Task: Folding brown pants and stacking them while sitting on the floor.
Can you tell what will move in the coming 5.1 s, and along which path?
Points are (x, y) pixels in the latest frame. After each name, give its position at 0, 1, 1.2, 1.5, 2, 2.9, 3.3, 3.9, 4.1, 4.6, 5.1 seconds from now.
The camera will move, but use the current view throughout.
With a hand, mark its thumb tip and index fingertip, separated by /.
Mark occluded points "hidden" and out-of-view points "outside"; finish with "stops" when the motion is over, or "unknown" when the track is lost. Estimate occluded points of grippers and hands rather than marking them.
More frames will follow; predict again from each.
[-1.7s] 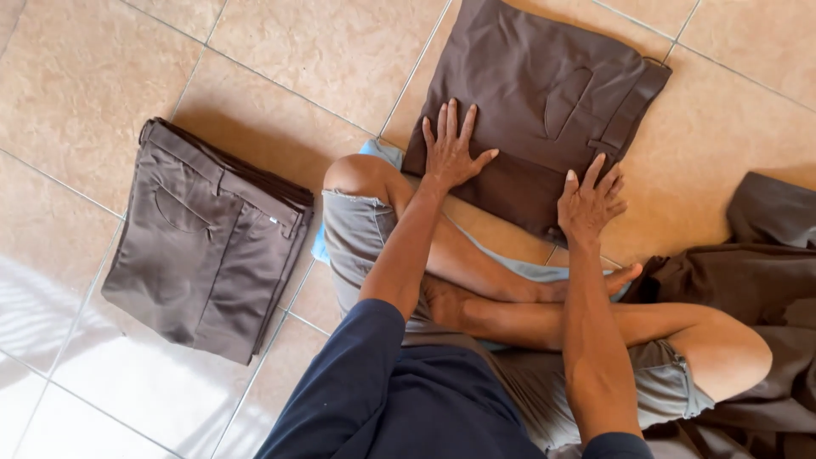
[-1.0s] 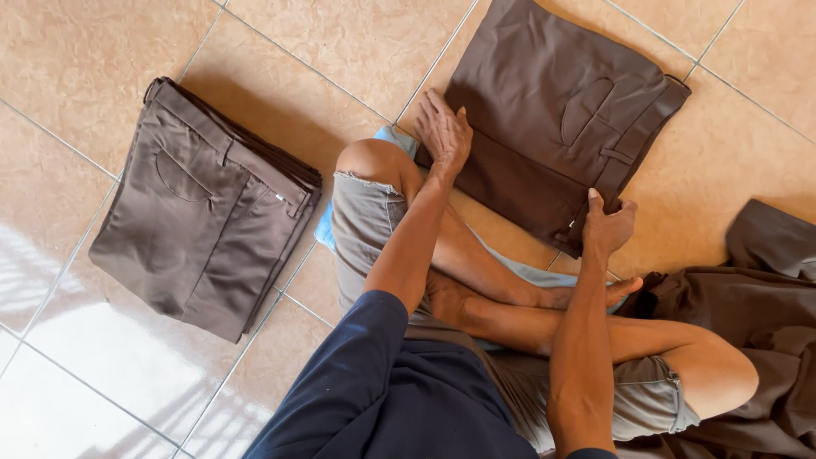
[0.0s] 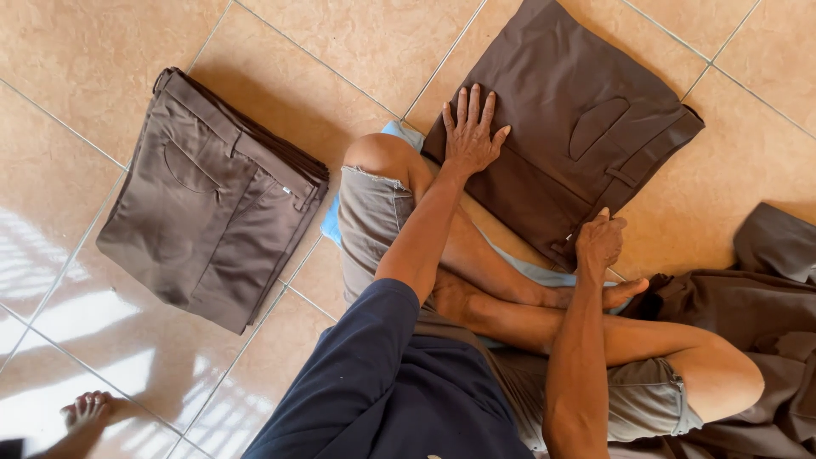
folded brown pants: (562, 133) (551, 146) (551, 146) (557, 153) (567, 156) (576, 167) (568, 168) stops
left hand: (508, 127)/(492, 93) (509, 138)/(487, 96) (498, 126)/(478, 96) (464, 122)/(448, 106) (473, 137)/(456, 123) (503, 137)/(495, 98) (489, 147)/(467, 110) (482, 179)/(471, 140) (492, 165)/(477, 126) (496, 147)/(477, 106) (481, 190)/(460, 148)
right hand: (606, 210)/(610, 225) (598, 198)/(634, 190) (599, 199)/(638, 195) (599, 204)/(619, 210) (598, 208)/(625, 211) (607, 227)/(622, 225) (599, 219)/(617, 221) (562, 192)/(602, 183) (554, 195)/(590, 182) (559, 200)/(592, 187) (582, 193)/(584, 199)

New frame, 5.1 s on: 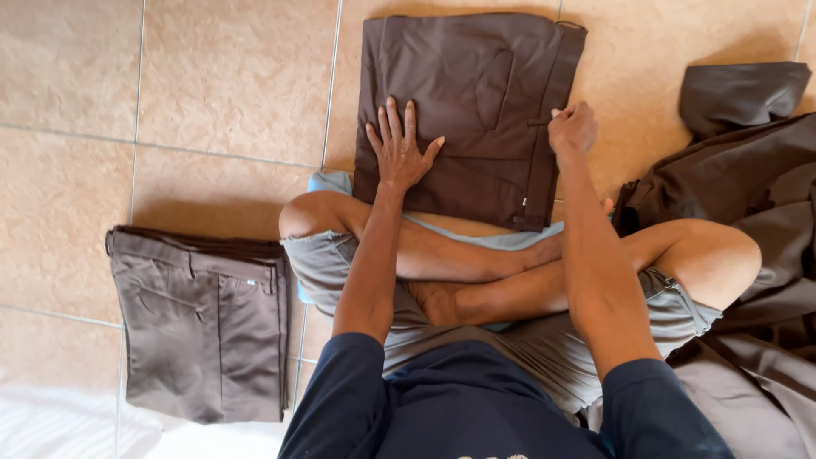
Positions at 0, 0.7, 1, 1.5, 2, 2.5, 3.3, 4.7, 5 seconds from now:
folded brown pants: (467, 117) (479, 81) (469, 81) (488, 81) (494, 88) (401, 158) outside (210, 281) (211, 282)
left hand: (446, 140)/(411, 103) (420, 82)/(392, 68) (421, 84)/(396, 73) (423, 83)/(393, 77) (412, 83)/(400, 73) (343, 112)/(338, 119) (154, 405)/(142, 402) (223, 330)/(229, 340) (218, 331)/(223, 344)
right hand: (563, 112)/(566, 118) (561, 135)/(587, 138) (557, 127)/(584, 135) (561, 121)/(593, 127) (569, 114)/(592, 110) (542, 89)/(560, 73) (313, 247)/(318, 232) (300, 220)/(302, 203) (292, 219)/(294, 201)

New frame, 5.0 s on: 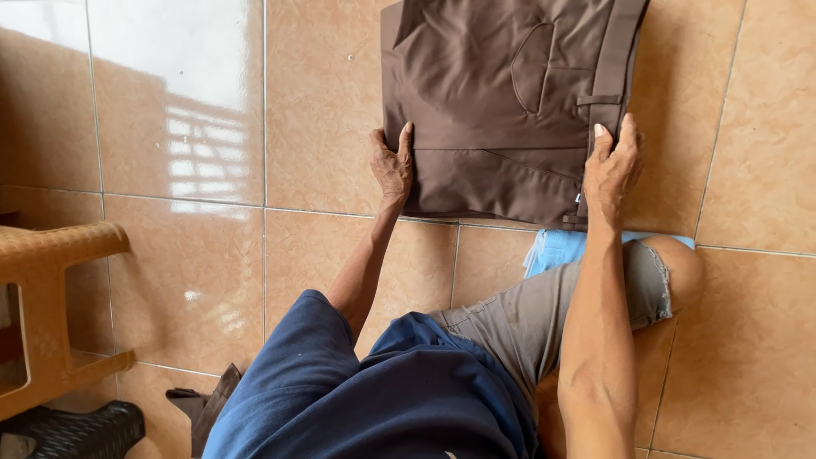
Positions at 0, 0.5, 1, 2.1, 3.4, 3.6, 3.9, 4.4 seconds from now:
folded brown pants: (507, 105) (592, 92) outside stops
left hand: (412, 122)/(395, 131) (443, 113)/(405, 98) outside outside outside outside outside outside
right hand: (602, 128)/(627, 115) (687, 121)/(737, 86) outside outside outside outside outside outside

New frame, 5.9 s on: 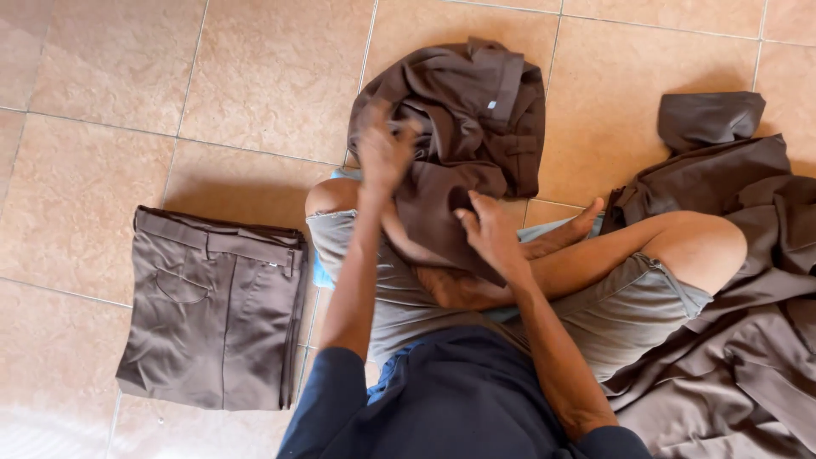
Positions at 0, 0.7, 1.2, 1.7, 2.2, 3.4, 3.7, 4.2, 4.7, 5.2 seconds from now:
loose brown pants: (453, 140) (432, 160) (418, 170) (412, 159) (406, 169) (438, 159) (418, 163) (419, 175) (468, 145) (507, 101)
left hand: (417, 128)/(389, 106) (376, 159)/(376, 147) (383, 196)/(379, 176) (415, 193)/(403, 153) (485, 202)/(469, 142) (375, 133)/(375, 133) (481, 156)/(483, 140) (484, 177)/(491, 167) (543, 152)/(531, 141) (395, 26)/(377, 7)
right hand: (460, 212)/(472, 190) (458, 235)/(473, 234) (495, 157)/(500, 163) (489, 165)/(492, 156) (498, 188)/(487, 182) (488, 209)/(494, 204) (496, 210)/(492, 190) (502, 190)/(500, 177) (457, 230)/(464, 222) (618, 146)/(626, 153)

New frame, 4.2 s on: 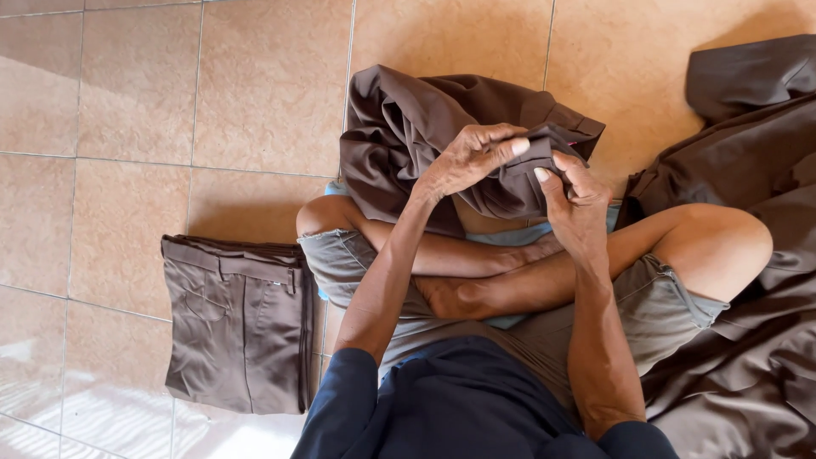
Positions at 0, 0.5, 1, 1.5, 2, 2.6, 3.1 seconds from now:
loose brown pants: (453, 140) (513, 110) (568, 64) (585, 72) (563, 70) (544, 79) (546, 86)
left hand: (525, 152)/(535, 140) (598, 129)/(585, 114) outside (380, 79)/(376, 80) (337, 62)/(337, 62) (329, 67)/(328, 66) (327, 73)/(325, 72)
right hand: (543, 169)/(543, 153) (484, 202)/(494, 194) (687, 131)/(695, 140) (599, 152)/(616, 115) (648, 158)/(661, 141) (581, 142)/(603, 106) (555, 146)/(551, 130)

